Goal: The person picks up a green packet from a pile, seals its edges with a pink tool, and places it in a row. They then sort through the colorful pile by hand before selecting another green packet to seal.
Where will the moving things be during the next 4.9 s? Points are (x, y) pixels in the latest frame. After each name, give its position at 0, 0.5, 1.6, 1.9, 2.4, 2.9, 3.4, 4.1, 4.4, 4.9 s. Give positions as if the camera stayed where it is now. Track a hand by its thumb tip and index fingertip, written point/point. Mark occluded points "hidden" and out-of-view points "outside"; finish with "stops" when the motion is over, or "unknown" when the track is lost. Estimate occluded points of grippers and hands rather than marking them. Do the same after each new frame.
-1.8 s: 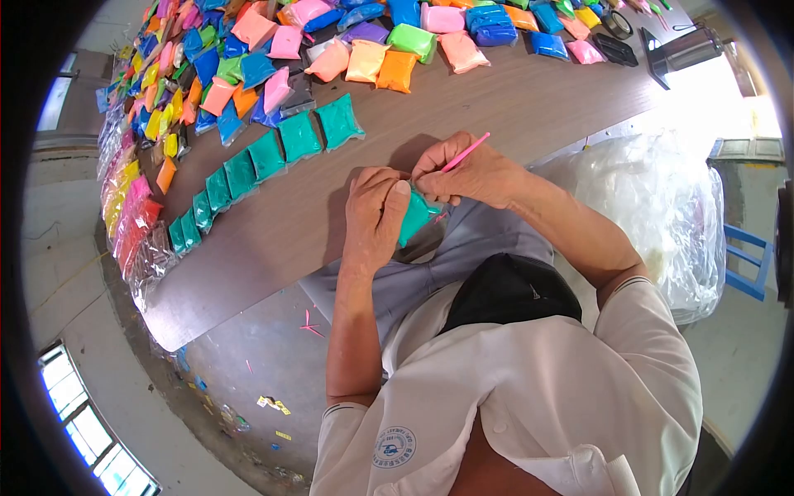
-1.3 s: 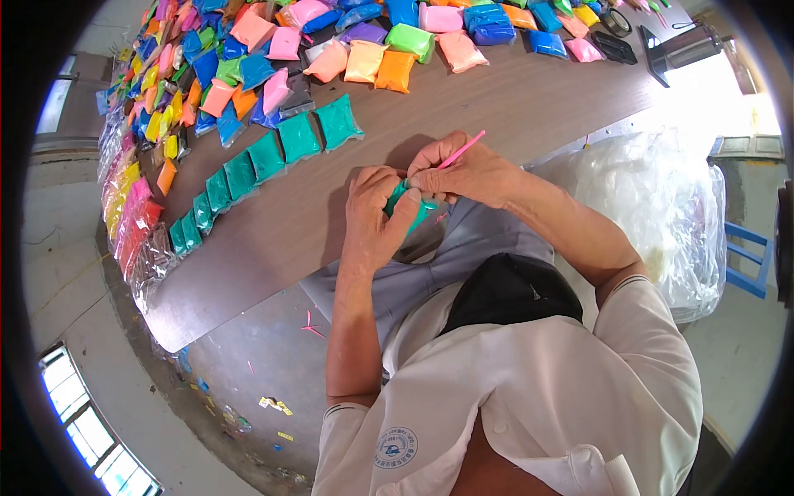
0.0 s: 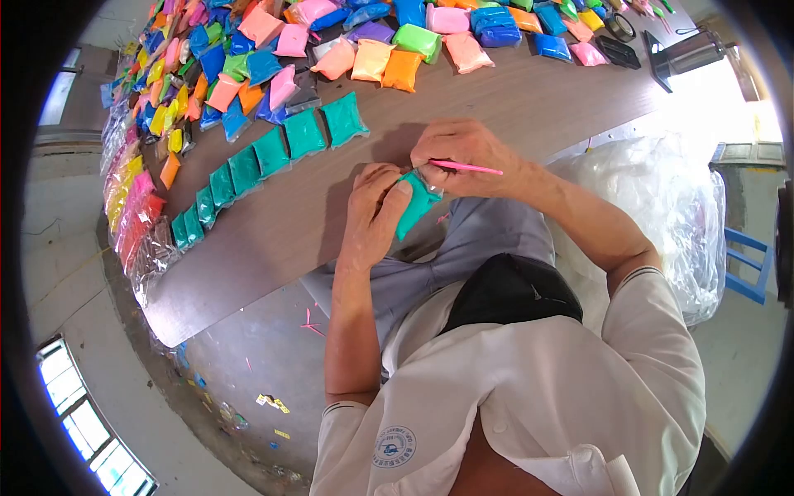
teal green clay packet: (417, 203) (415, 207) (420, 207) (422, 206) (421, 204) (411, 177) (429, 186) (375, 112) (372, 112) (364, 110)
pink plastic tool: (466, 167) (512, 141) (544, 123) (551, 119) (510, 85) stops
pale peach clay packet: (371, 61) (371, 61) (371, 61) (371, 61) (371, 61) (371, 61) (371, 61) (371, 61) (371, 61) (350, 38)
left hand: (406, 186)/(406, 182) (403, 190)/(407, 183) (409, 188)/(405, 188) (409, 188)/(404, 187) (411, 184)/(408, 185) (410, 195)/(400, 180) stops
right hand: (426, 168)/(424, 164) (473, 136)/(470, 137) (628, 131)/(634, 114) (561, 105)/(552, 74) (438, 191)/(446, 181) (428, 171)/(429, 173) (428, 191)/(433, 190) (384, 109)/(402, 103) (388, 87)/(383, 78) (322, 83)/(326, 69)

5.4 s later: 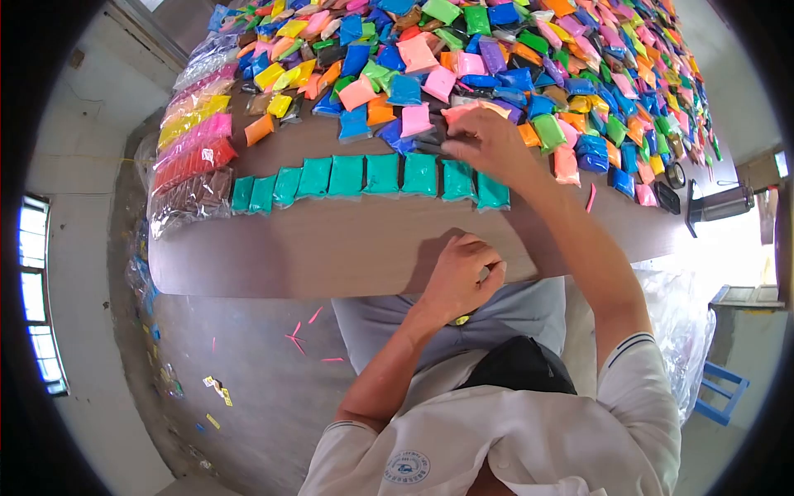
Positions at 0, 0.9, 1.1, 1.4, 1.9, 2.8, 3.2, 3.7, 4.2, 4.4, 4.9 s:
right hand: (451, 149)/(453, 131) (426, 213)/(411, 169) (402, 221)/(382, 180) (392, 216)/(378, 173) (325, 221)/(315, 173) (271, 200)/(279, 157) unknown

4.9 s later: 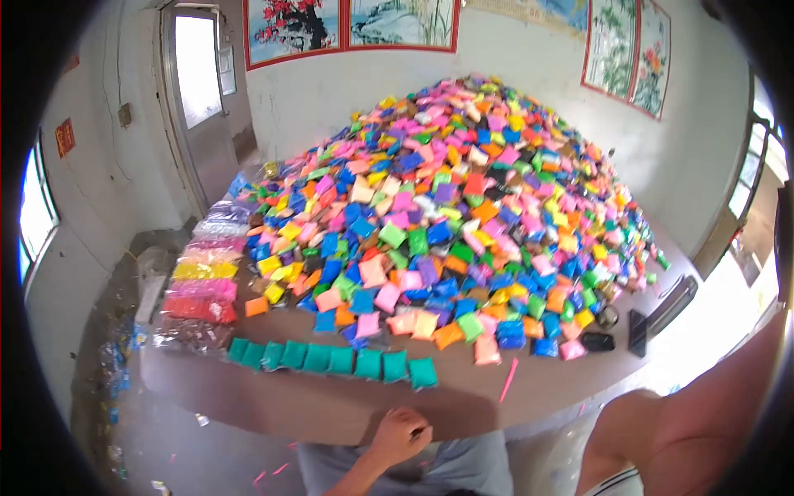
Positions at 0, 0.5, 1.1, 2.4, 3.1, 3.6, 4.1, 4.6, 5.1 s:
left hand: (427, 429)/(421, 430) (431, 435)/(422, 439) (434, 431)/(429, 433) (335, 415)/(330, 420) (301, 386)/(294, 398) (305, 381)/(296, 387) (306, 382)/(299, 384) (300, 380)/(294, 385) (303, 383)/(296, 390)
right hand: (631, 338)/(651, 304) (647, 326)/(662, 297) (653, 338)/(665, 321) (439, 312)/(439, 307) (421, 305)/(420, 290) (419, 314)/(424, 294) (417, 321)/(419, 301) (446, 295)/(446, 278) (447, 292)/(448, 276)

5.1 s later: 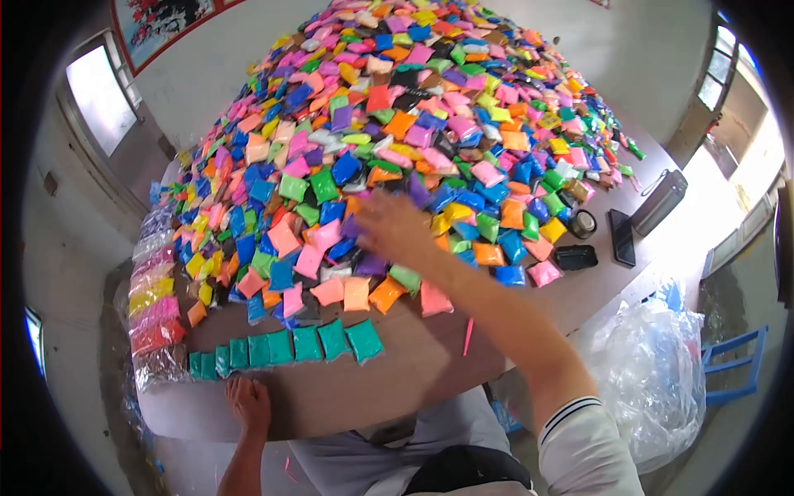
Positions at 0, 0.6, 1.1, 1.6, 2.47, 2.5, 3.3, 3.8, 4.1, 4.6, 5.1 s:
bundle of blue packets: (464, 269) (464, 269) (464, 269) (464, 269) (464, 269) (464, 269) (457, 239) (463, 240) stops
pale peach clay packet: (356, 294) (355, 294) (363, 251) hidden hidden hidden hidden hidden hidden hidden hidden
right hand: (365, 239)/(360, 220) (361, 299)/(348, 281) (372, 263)/(357, 250) (420, 168)/(412, 165) (531, 298)/(564, 269) (523, 306)/(560, 273) (463, 230)/(511, 190) (421, 148)/(471, 111) (373, 128)/(396, 75) (489, 189)/(485, 194) (417, 338)/(416, 289)

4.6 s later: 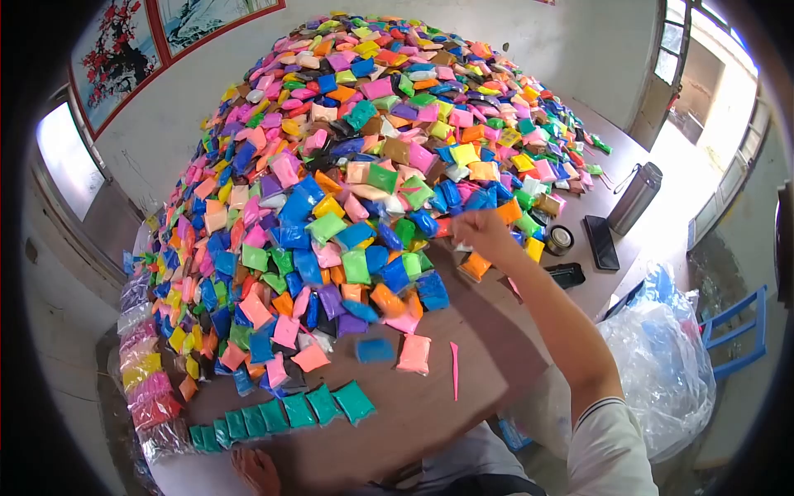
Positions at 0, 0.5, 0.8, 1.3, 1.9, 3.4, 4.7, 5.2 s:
small black tray: (564, 275) (564, 275) (564, 275) (564, 275) (564, 275) (576, 218) (578, 228) (578, 228)
right hand: (453, 231)/(451, 236) (402, 400)/(392, 355) (387, 379)/(377, 348) (395, 348)/(381, 330) (499, 293)/(507, 275) (572, 218)/(579, 223) (387, 171)/(409, 141) (374, 223)/(379, 197)

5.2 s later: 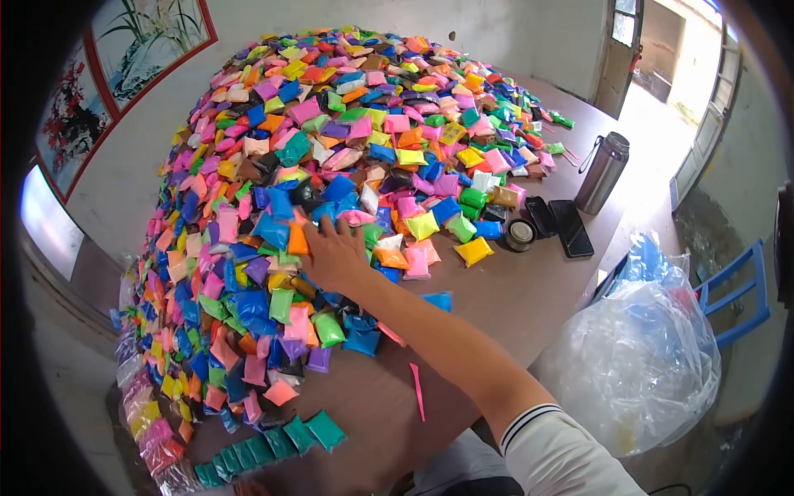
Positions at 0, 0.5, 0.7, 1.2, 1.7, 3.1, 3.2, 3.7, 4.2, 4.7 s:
bundle of blue packets: (437, 301) (437, 301) (437, 301) (437, 301) (437, 301) (452, 267) (451, 267) (446, 275) (440, 283) hidden
left hand: (253, 481)/(248, 479) (251, 479)/(251, 481) (251, 481)/(249, 480) (252, 484)/(252, 492) stops
right hand: (309, 256)/(311, 228) (434, 205)/(427, 201) (420, 205)/(412, 204) (336, 267)/(322, 244) (367, 343)/(349, 327) (456, 272)/(458, 246) (453, 270)/(459, 242) (386, 290)/(390, 258) (356, 309)/(337, 290) (354, 253)/(340, 234)

